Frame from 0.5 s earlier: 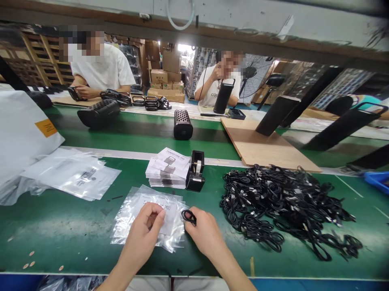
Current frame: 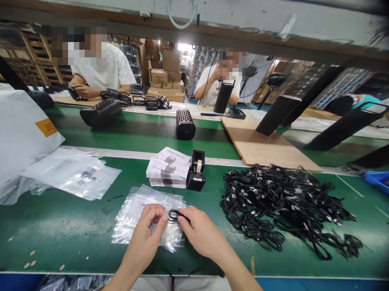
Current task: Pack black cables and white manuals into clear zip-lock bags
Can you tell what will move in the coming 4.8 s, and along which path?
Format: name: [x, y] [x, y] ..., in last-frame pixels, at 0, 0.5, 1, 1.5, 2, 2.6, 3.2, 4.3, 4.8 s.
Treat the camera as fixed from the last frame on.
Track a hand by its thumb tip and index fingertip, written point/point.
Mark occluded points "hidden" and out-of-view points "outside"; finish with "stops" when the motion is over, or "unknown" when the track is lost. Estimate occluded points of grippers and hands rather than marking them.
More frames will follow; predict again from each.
white Thunder Trail Pro manual: [154, 217] [151, 218] [148, 223] [161, 225] [174, 227] [177, 220] [177, 220] [162, 213] hidden
clear zip-lock bag: [153, 218] [149, 220] [146, 224] [107, 257] [171, 222] [173, 216] [173, 218] [160, 220] hidden
coiled black cable: [178, 216] [168, 209] [166, 215] [163, 221] [159, 228] [164, 222] [165, 224] [153, 233] hidden
left hand: [167, 215]/[167, 220] [162, 215]/[163, 220] [159, 217]/[161, 222] [102, 222]/[132, 175] [164, 204]/[164, 207] [167, 200]/[169, 198] [171, 198]/[171, 201] [154, 204]/[156, 206] unknown
right hand: [181, 220]/[172, 223] [171, 209]/[176, 210] [164, 223]/[153, 231] [120, 226]/[119, 227] [193, 222]/[185, 175] [190, 196]/[184, 199] [209, 179]/[204, 179] [168, 218]/[184, 229] [173, 166]/[172, 162]

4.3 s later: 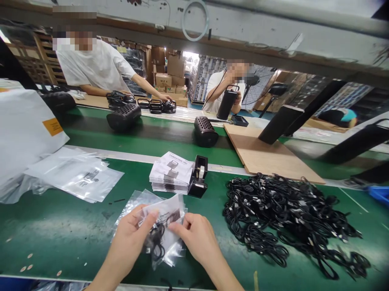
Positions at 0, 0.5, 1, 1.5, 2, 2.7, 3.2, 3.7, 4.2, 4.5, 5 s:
white Thunder Trail Pro manual: [173, 167] [170, 166] [144, 206] [212, 221] [213, 236] [203, 257] [198, 257] [162, 219] [164, 215] [162, 214] [162, 219]
clear zip-lock bag: hidden [149, 227] [149, 227] [160, 225] [163, 223] [163, 225] [160, 224] [170, 226] [171, 221] [168, 222] [167, 227]
coiled black cable: hidden hidden hidden hidden hidden hidden hidden hidden [225, 210] [192, 236] [176, 219]
right hand: [171, 225]/[187, 238] [177, 171]/[176, 166] [165, 216]/[153, 208] [224, 226]/[223, 236] [229, 245]/[225, 253] [218, 263]/[219, 277] [216, 262]/[211, 278] [203, 218]/[197, 216] [227, 216]/[224, 213] [198, 239]/[194, 247] [178, 212]/[172, 217]

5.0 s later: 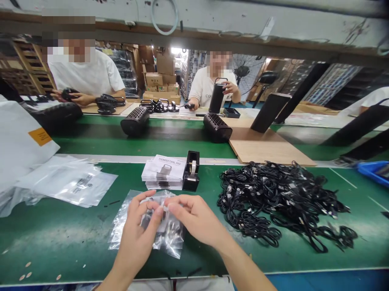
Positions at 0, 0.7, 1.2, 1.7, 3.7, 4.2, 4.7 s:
white Thunder Trail Pro manual: [152, 214] [176, 229] [169, 216] [174, 214] [121, 245] hidden hidden
clear zip-lock bag: [151, 220] [169, 228] [166, 211] [171, 212] [120, 248] hidden hidden
coiled black cable: [165, 213] [164, 226] [163, 222] [169, 223] [112, 269] hidden hidden
left hand: [161, 208]/[162, 213] [160, 202]/[163, 207] [156, 196]/[163, 197] [153, 195]/[159, 193] [111, 227]/[111, 224] unknown
right hand: [166, 206]/[162, 212] [181, 205]/[173, 179] [185, 191]/[175, 198] [191, 194]/[179, 196] [170, 228]/[175, 232] [188, 181]/[192, 161] [170, 172]/[166, 172]

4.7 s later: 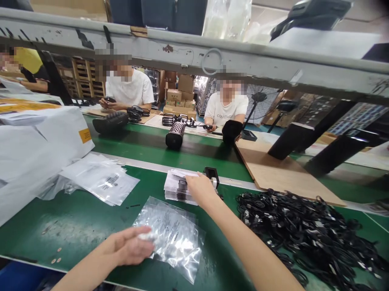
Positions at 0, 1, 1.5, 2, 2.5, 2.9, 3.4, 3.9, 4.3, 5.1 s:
white Thunder Trail Pro manual: [181, 180] [229, 241] [221, 246] [220, 249] [215, 262] [210, 265] [168, 223] [169, 225] [171, 226] [184, 235]
clear zip-lock bag: [170, 230] [170, 228] [169, 227] [168, 228] [167, 228] [168, 227] [172, 227] [172, 228] [173, 229] [179, 233]
coiled black cable: hidden hidden hidden hidden hidden hidden hidden [211, 235] [200, 230] [195, 242]
left hand: [136, 239]/[146, 231] [193, 240]/[189, 241] [191, 232]/[188, 248] [191, 234]/[189, 249] [191, 244]/[190, 245] [191, 242]/[190, 249] [192, 236]/[188, 244] [191, 232]/[187, 240] [188, 229]/[185, 233] [167, 208]/[168, 191]
right hand: [192, 185]/[188, 184] [239, 245]/[233, 238] [229, 252]/[224, 246] [230, 257]/[224, 249] [220, 269]/[216, 269] [224, 274]/[211, 265] [202, 233]/[204, 238] [219, 237]/[216, 245] [204, 231]/[199, 244] [177, 222]/[179, 223]

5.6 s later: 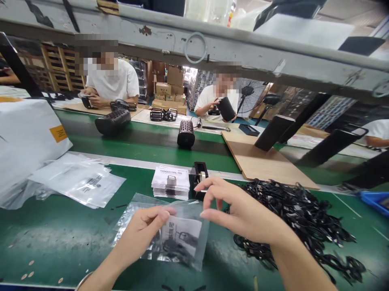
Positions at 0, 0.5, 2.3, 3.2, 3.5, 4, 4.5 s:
white Thunder Trail Pro manual: [181, 238] [184, 220] [164, 225] hidden hidden hidden hidden
clear zip-lock bag: [179, 234] [182, 220] [163, 231] hidden hidden hidden hidden
coiled black cable: [176, 249] [180, 227] [159, 244] hidden hidden hidden hidden
white Thunder Trail Pro manual: [171, 179] [171, 179] [171, 179] [171, 179] [171, 179] [168, 179] [178, 236]
left hand: [170, 211]/[175, 216] [172, 204]/[177, 207] [155, 221]/[156, 214] [110, 259]/[116, 241] [166, 218]/[168, 211] [167, 226]/[168, 223] [165, 225]/[173, 228]
right hand: [204, 213]/[203, 213] [200, 207]/[192, 208] [175, 234]/[189, 240] [167, 191]/[166, 178] [166, 192]/[167, 181] [168, 183]/[171, 185] [191, 231]/[189, 214]

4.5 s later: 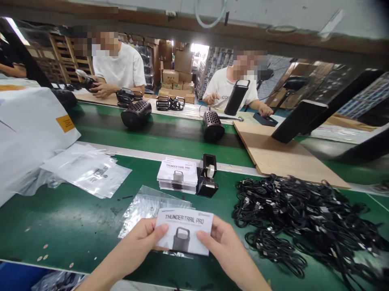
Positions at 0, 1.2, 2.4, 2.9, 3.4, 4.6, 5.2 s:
white Thunder Trail Pro manual: [184, 231] [211, 236] [198, 249] [187, 248] [160, 212] [162, 218] [159, 218]
clear zip-lock bag: [155, 210] [171, 219] [169, 221] [171, 222] [174, 222] [173, 225] [170, 227]
coiled black cable: hidden hidden hidden hidden hidden [222, 215] [192, 234]
left hand: [169, 222]/[179, 225] [185, 226]/[184, 229] [183, 224]/[182, 230] [187, 231]/[185, 238] [186, 226]/[183, 231] [187, 222]/[185, 229] [184, 223]/[184, 228]
right hand: [198, 230]/[196, 210] [229, 238]/[220, 233] [219, 249]/[209, 246] [205, 259]/[200, 267] [233, 217]/[221, 208] [217, 223]/[212, 218] [196, 241]/[186, 235]

